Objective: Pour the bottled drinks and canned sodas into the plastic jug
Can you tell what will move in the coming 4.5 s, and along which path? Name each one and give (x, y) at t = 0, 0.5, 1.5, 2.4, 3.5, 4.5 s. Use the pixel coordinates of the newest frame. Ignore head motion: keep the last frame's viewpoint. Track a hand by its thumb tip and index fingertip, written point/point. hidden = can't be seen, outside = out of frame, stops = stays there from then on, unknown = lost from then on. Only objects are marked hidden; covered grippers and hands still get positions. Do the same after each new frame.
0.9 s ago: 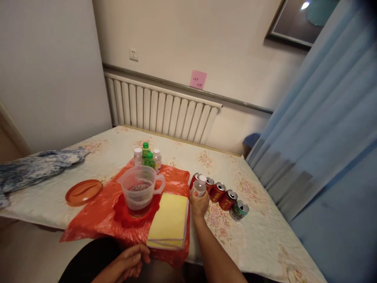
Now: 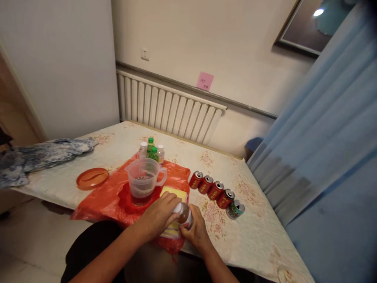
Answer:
clear plastic bottle with white label: (184, 215) (178, 191) (161, 160) (159, 159) (171, 193) (182, 198)
white bottle cap: (177, 208) (148, 205) (128, 226) (126, 226) (155, 191) (178, 189)
left hand: (178, 212)/(183, 205) (153, 205)/(155, 208) (132, 222)/(137, 222) (130, 222)/(136, 219) (158, 194)/(162, 184) (172, 202)/(172, 189)
right hand: (187, 225)/(185, 206) (186, 199)/(181, 184) (171, 156)/(164, 151) (166, 158)/(160, 153) (177, 200)/(172, 187) (181, 210)/(183, 190)

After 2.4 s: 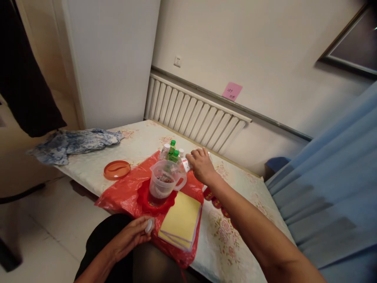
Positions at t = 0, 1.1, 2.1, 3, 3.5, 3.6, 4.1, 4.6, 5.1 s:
clear plastic bottle with white label: (186, 164) (196, 203) (201, 210) (182, 171) stops
white bottle cap: (149, 226) (184, 198) (199, 199) (184, 163) stops
green soda can: (253, 233) (253, 233) (253, 233) (253, 233) (253, 233) (253, 233) (255, 233) (234, 223) (195, 173)
left hand: (151, 222)/(155, 220) (184, 201)/(188, 191) (194, 212)/(194, 197) unknown
right hand: (192, 164)/(186, 157) (199, 210)/(195, 195) (200, 222)/(203, 200) (179, 175)/(182, 167) (203, 205)/(206, 199) (221, 219)/(223, 215) (252, 234)/(258, 227) (230, 226)/(238, 216) (196, 179)/(199, 165)

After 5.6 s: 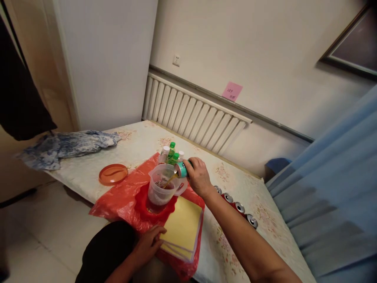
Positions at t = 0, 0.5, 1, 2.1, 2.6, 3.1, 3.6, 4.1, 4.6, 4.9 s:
green soda can: (182, 169) (181, 169) (179, 169) (180, 170) (197, 165) (186, 168) stops
right hand: (188, 170)/(182, 160) (185, 169)/(178, 163) (182, 169)/(175, 164) (183, 170)/(177, 163) (194, 169)/(197, 162) (183, 172)/(185, 166) (190, 185)/(193, 178) (242, 233)/(244, 230) (245, 227)/(249, 217) (240, 229)/(246, 222)

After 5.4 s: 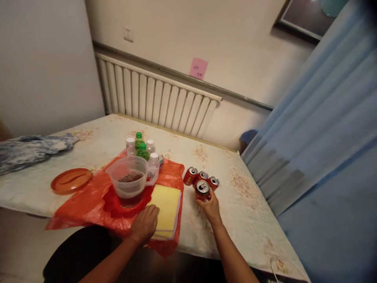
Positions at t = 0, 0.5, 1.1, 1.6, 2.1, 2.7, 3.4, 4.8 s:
red soda can with black rim: (203, 191) (162, 163) (147, 161) (143, 161) (141, 161) (140, 162) (141, 162) (167, 157)
right hand: (198, 198)/(203, 186) (169, 171)/(165, 155) (155, 158)/(146, 150) (150, 156)/(140, 151) (146, 157)/(138, 151) (144, 157)/(136, 153) (148, 157)/(138, 152) (164, 162)/(167, 155)

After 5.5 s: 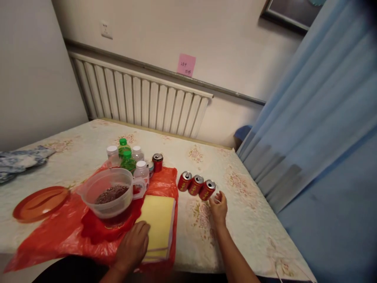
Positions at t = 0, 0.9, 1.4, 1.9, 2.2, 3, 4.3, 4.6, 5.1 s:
red soda can: (207, 190) (173, 184) (126, 175) (118, 175) (118, 176) (116, 177) (165, 173) (160, 177) (158, 173)
right hand: (209, 197)/(216, 191) (172, 191)/(175, 174) (136, 174)/(124, 162) (127, 169)/(115, 164) (125, 171)/(115, 165) (125, 172)/(115, 167) (165, 179)/(167, 168) (158, 181)/(162, 170) (159, 180)/(166, 170)

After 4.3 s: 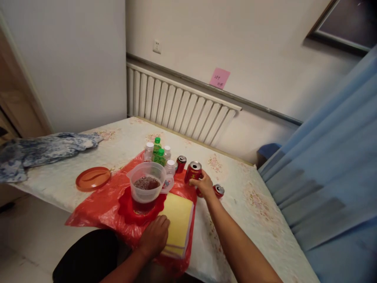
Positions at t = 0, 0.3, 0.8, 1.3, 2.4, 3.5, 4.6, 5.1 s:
red soda can: (193, 174) (184, 177) (182, 173) stops
red soda can: (218, 191) (218, 191) (218, 191) (218, 191) (185, 177) (163, 169) (167, 169) (187, 184)
right hand: (191, 179)/(193, 170) (182, 180)/(186, 171) (182, 180)/(188, 171) (217, 204)/(222, 199) (189, 185)/(189, 168) (169, 165)/(160, 159) (176, 171)/(167, 158) (184, 189)/(188, 179)

